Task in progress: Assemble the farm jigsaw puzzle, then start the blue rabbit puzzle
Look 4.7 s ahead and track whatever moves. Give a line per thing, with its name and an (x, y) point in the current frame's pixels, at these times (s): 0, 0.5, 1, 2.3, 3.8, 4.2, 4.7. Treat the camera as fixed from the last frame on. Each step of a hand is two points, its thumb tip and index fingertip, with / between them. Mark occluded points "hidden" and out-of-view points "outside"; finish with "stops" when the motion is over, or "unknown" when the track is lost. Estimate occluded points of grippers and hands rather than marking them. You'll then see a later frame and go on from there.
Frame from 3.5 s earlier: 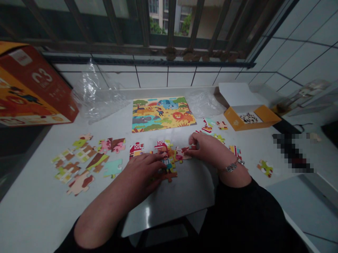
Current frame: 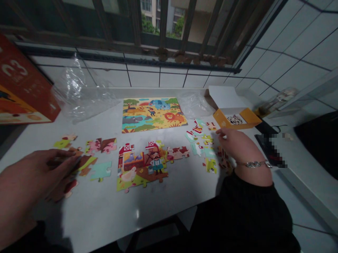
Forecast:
red barn wall puzzle piece: hidden hidden (219, 149) (134, 150) (129, 156) stops
barn roof peak puzzle piece: (197, 130) (197, 130) (197, 130) hidden (198, 133) (178, 133) (147, 134)
right hand: (222, 138)/(217, 135) (224, 145)/(225, 143) (220, 152)/(222, 146) (137, 149)/(135, 145) (198, 135)/(201, 131) (178, 128)/(178, 130) (145, 139)/(143, 137)

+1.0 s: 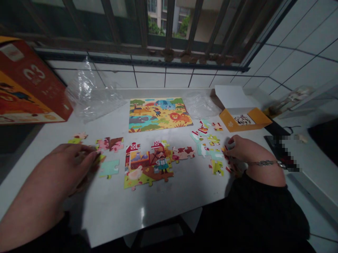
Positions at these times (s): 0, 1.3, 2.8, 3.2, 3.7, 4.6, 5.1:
red barn wall puzzle piece: (226, 150) (139, 149) (131, 156) stops
barn roof peak puzzle piece: (203, 131) hidden (204, 133) (183, 133) (149, 134) (146, 144) (144, 144)
left hand: (99, 150)/(95, 153) (137, 166)/(141, 160) (140, 171)/(141, 170) (140, 172)/(144, 165) (140, 177)/(143, 161) (140, 181)/(142, 163) (97, 155)/(97, 153)
right hand: (226, 153)/(229, 147) (143, 148)/(141, 144) (203, 135)/(207, 131) (183, 128)/(183, 130) (151, 138)/(149, 136) (147, 147)/(147, 140) (146, 148)/(146, 141)

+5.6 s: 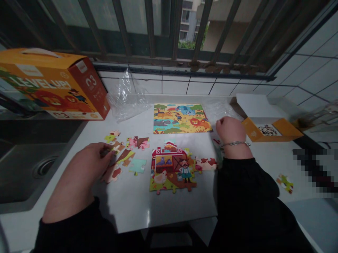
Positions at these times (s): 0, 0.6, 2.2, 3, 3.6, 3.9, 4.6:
sky puzzle piece with red roof edge: (222, 130) (218, 130) (183, 143) stops
sky puzzle piece with red roof edge: (217, 143) (217, 143) (215, 142) (176, 140) (156, 146) (157, 145) (158, 143)
left hand: (112, 151)/(111, 151) (117, 151)/(113, 151) (119, 152)/(113, 150) unknown
right hand: (217, 124)/(217, 127) (218, 130)/(221, 127) (213, 146)/(218, 138) (179, 136)/(179, 127) (160, 146)/(160, 143) (161, 146)/(161, 143) (222, 125)/(220, 123)

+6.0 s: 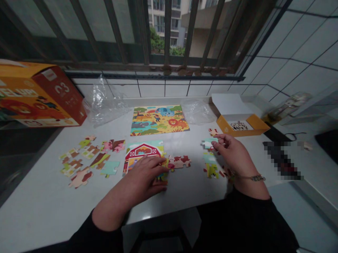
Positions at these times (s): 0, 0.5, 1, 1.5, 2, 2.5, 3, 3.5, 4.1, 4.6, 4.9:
mint sky puzzle piece with cloud: (211, 143) (231, 148) stops
brown-spotted cow back puzzle piece: (226, 172) (226, 172) (227, 171) (224, 169) (206, 151) (188, 150) (189, 151) stops
brown-spotted cow puzzle piece with yellow edge: (214, 132) (214, 132) (214, 132) (214, 132) (214, 132) (214, 132) (214, 132) (212, 131) (210, 132) (205, 132) (203, 132)
left hand: (162, 186)/(169, 172) (159, 179)/(165, 166) (159, 176)/(162, 163) stops
right hand: (212, 143)/(213, 139) (235, 146)/(238, 144) (227, 174)/(233, 167) (226, 173)/(229, 170) (208, 151)/(209, 150) (189, 150)/(189, 147) (190, 152)/(188, 147) (209, 133)/(210, 135) (210, 135)/(213, 131) (205, 136)/(206, 131) (205, 134)/(206, 131)

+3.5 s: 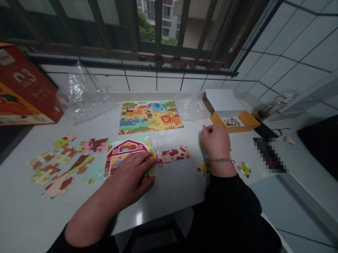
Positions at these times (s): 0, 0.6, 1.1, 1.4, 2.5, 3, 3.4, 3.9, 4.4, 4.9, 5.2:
brown-spotted cow puzzle piece with yellow edge: (206, 128) (204, 129) (199, 129) (197, 129) (176, 161) (178, 162) (187, 163) stops
right hand: (204, 130)/(204, 133) (205, 132)/(207, 128) (199, 133)/(200, 128) (199, 131)/(201, 128) (175, 168)/(173, 159) (185, 169)/(181, 158) (194, 169)/(189, 161) (196, 168)/(190, 161) (195, 165)/(188, 159) (195, 156)/(186, 159) (217, 145)/(210, 143)

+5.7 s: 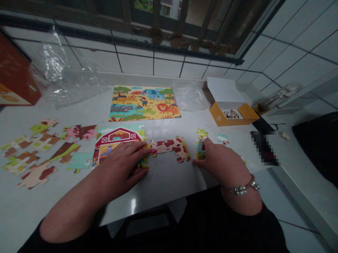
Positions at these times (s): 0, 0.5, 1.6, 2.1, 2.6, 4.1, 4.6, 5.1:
green grass puzzle piece with dark marks: (200, 158) (199, 165) (200, 170) (198, 168) (189, 169) hidden hidden hidden
yellow-green patterned puzzle piece: (202, 134) (202, 134) (202, 134) (202, 134) (202, 134) (165, 132) (166, 134) (165, 135)
left hand: (145, 168)/(152, 151) (145, 168)/(152, 152) (138, 162)/(138, 168) (144, 164)/(144, 170) (143, 163)/(141, 171) (140, 164)/(142, 166) (141, 165)/(137, 172) (140, 165)/(137, 172)
right hand: (197, 161)/(205, 151) (200, 157)/(203, 162) (201, 178)/(195, 165) (198, 163)/(198, 166) (189, 164)/(189, 164) (163, 132)/(163, 124) (164, 136)/(163, 131) (165, 135)/(164, 130)

